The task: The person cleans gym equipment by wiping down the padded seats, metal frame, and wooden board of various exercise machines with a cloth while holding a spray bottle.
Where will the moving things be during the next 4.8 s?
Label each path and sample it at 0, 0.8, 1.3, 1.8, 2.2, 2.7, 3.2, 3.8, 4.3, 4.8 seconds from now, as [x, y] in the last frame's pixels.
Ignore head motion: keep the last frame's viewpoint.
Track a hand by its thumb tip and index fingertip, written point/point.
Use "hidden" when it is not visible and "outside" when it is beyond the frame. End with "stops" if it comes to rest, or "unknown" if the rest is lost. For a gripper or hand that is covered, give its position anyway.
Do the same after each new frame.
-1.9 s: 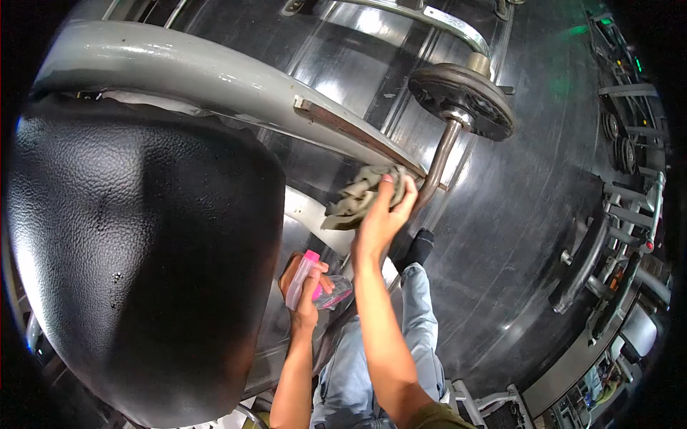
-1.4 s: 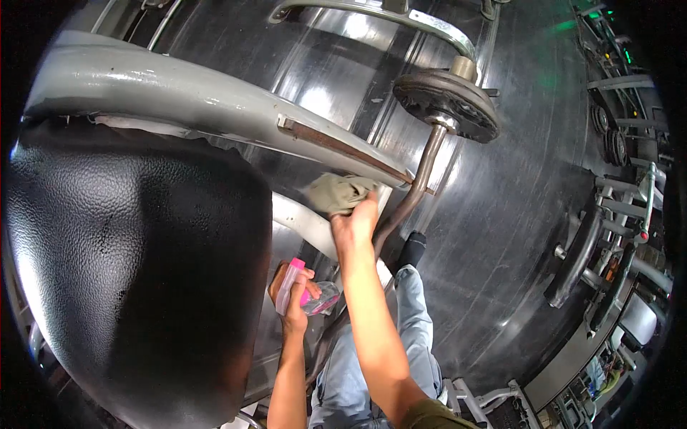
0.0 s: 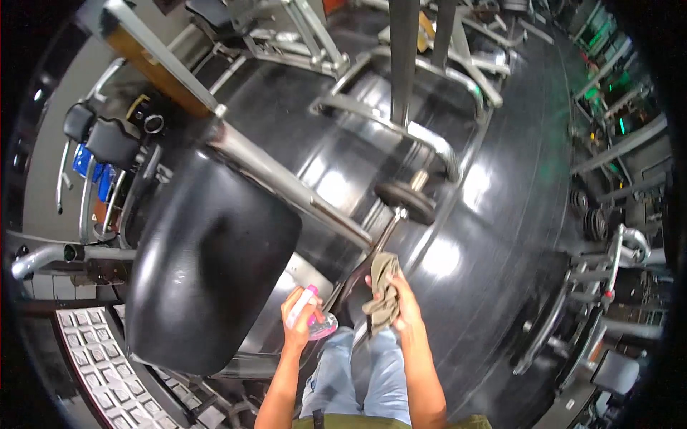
clear spray bottle with pink nozzle: [317, 319] [278, 298] [256, 206] [255, 178] [247, 179] [233, 176] [234, 181] [238, 187] [237, 187] [262, 197]
khaki cleaning cloth: [381, 291] [375, 225] [323, 170] [305, 150] [257, 137] [241, 133] [234, 133] [251, 146] [238, 134] [276, 155]
left hand: [312, 300]/[317, 300] [240, 246]/[257, 244] [227, 154]/[241, 166] [241, 143]/[243, 161] [223, 139]/[233, 153] [212, 147]/[228, 158] [213, 158]/[228, 165] [211, 158]/[226, 161] [203, 149]/[223, 150] [252, 160]/[265, 170]
right hand: [388, 272]/[384, 257] [362, 218]/[358, 187] [308, 157]/[310, 142] [287, 144]/[289, 132] [248, 135]/[247, 124] [241, 137]/[235, 127] [230, 136]/[227, 132] [251, 153]/[244, 135] [238, 145]/[232, 125] [272, 160]/[268, 144]

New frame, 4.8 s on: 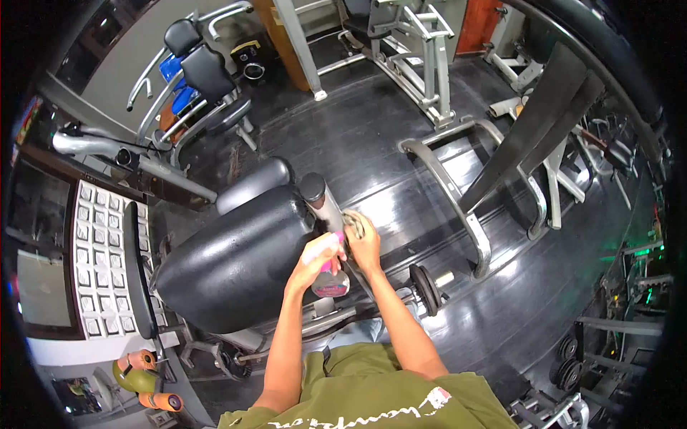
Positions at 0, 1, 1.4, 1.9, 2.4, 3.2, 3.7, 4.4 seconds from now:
clear spray bottle with pink nozzle: [330, 271] [342, 262] [343, 262] [344, 264] [351, 285] stops
khaki cleaning cloth: [353, 223] [353, 229] [364, 247] [371, 262] [373, 268] [362, 243] [364, 251] [376, 275]
left hand: [336, 243]/[341, 247] [357, 263]/[350, 253] [354, 257]/[350, 253] [353, 253]/[353, 254] [360, 271]/[358, 271] [360, 275]/[355, 275] [358, 281]/[354, 279] [363, 282]/[358, 280]
right hand: [348, 225]/[351, 209] [351, 227]/[348, 221] [362, 247]/[360, 239] [367, 261]/[369, 249] [370, 269]/[373, 257] [362, 244]/[361, 235] [363, 249]/[361, 243] [376, 276]/[376, 266]

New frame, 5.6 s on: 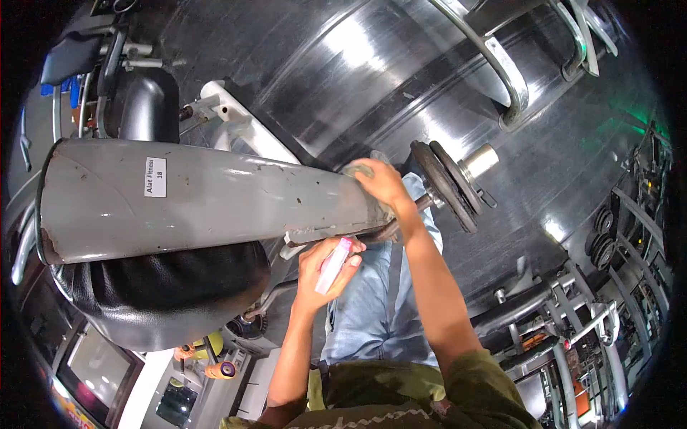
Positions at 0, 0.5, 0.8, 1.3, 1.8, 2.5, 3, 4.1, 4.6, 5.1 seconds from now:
clear spray bottle with pink nozzle: [337, 257] [337, 254] [339, 255] [338, 260] [335, 335] [574, 395] [611, 370] hidden hidden [71, 140]
khaki cleaning cloth: [357, 169] [377, 173] [373, 185] [384, 207] [464, 311] [625, 283] [661, 245] hidden hidden [80, 57]
left hand: [361, 258]/[356, 246] [354, 252]/[354, 242] [354, 251]/[354, 242] [351, 251]/[352, 247] [338, 327]/[345, 310] [597, 396]/[603, 370] unknown
right hand: [358, 168]/[354, 156] [371, 174]/[377, 169] [372, 190]/[379, 178] [367, 197]/[380, 186] [449, 312]/[450, 267] [628, 283]/[635, 251] unknown

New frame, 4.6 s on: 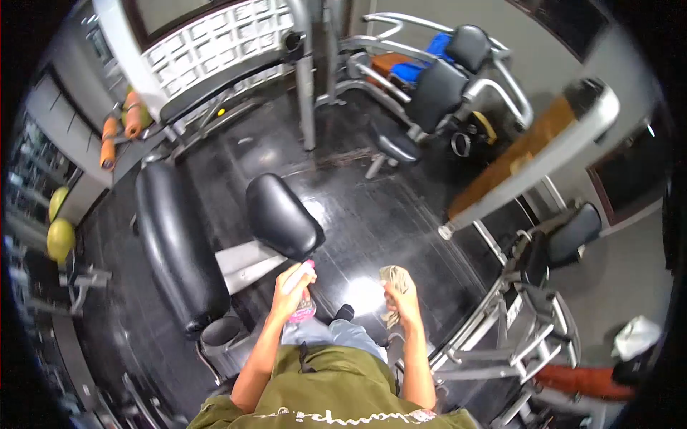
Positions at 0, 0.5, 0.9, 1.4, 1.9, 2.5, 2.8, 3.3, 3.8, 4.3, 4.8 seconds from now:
clear spray bottle with pink nozzle: [302, 298] [276, 241] [280, 214] stops
khaki cleaning cloth: [394, 289] [355, 221] [317, 199] [295, 181] [286, 188] [293, 186] [287, 179] [269, 173] [281, 182] [268, 176] [265, 174]
left hand: [309, 271]/[313, 273] [265, 208]/[272, 215] [270, 185]/[276, 191] [259, 192]/[274, 198] [258, 195]/[276, 201] stops
right hand: [383, 282]/[389, 269] [341, 215]/[344, 209] [304, 196]/[307, 193] [288, 181]/[288, 176] [286, 190]/[280, 184] [287, 184]/[287, 184] [283, 180]/[282, 178] [267, 173]/[265, 174] [280, 184]/[274, 181] [269, 177]/[265, 176] [262, 174]/[262, 175]

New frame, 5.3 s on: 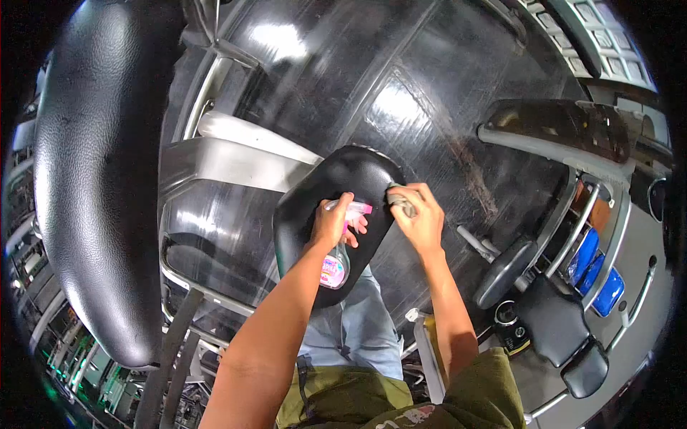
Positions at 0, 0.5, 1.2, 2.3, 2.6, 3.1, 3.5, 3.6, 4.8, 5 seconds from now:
clear spray bottle with pink nozzle: [336, 252] [336, 254] [336, 253] [331, 254] [350, 255] [347, 268] stops
khaki cleaning cloth: [400, 202] [369, 156] [368, 142] [390, 182] [385, 176] [338, 167] [374, 186] [365, 181] [314, 182] [302, 181]
left hand: [352, 189]/[364, 208] [351, 189]/[363, 210] [353, 192]/[365, 213] [350, 193]/[363, 211] [326, 196]/[349, 212] [296, 233]/[322, 223] [300, 227]/[325, 223] stops
right hand: [396, 203]/[395, 190] [372, 160]/[368, 148] [364, 149]/[360, 138] [392, 184]/[376, 172] [384, 178]/[370, 167] [340, 169]/[327, 159] [383, 191]/[364, 182] [368, 182]/[352, 172] [310, 187]/[306, 172] [295, 190]/[301, 170]

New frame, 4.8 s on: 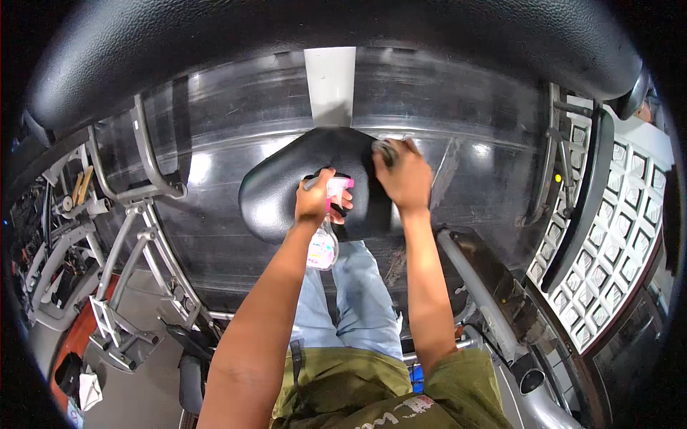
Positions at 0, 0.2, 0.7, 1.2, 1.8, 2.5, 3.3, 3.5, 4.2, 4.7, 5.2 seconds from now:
clear spray bottle with pink nozzle: [324, 231] [324, 232] [325, 233] [325, 234] [331, 232] [290, 251] [287, 244] stops
khaki cleaning cloth: [383, 152] [372, 139] [352, 127] [341, 140] [345, 138] [323, 120] [308, 154] [374, 153] [323, 201] [327, 220] [346, 233]
left hand: [331, 165]/[345, 182] [332, 166]/[346, 181] [334, 167]/[343, 185] [333, 166]/[344, 184] [337, 164]/[346, 181] [277, 192]/[299, 199] [281, 182]/[301, 195] [283, 180]/[301, 196] [278, 178]/[299, 191] [276, 176]/[299, 189] [279, 185]/[299, 199]
right hand: [379, 152]/[386, 139] [364, 138]/[377, 130] [343, 128]/[349, 116] [334, 138]/[337, 127] [338, 135]/[340, 125] [317, 118]/[326, 108] [309, 159]/[302, 149] [369, 149]/[371, 135] [323, 207]/[320, 188] [326, 228]/[322, 211] [344, 233]/[339, 221]

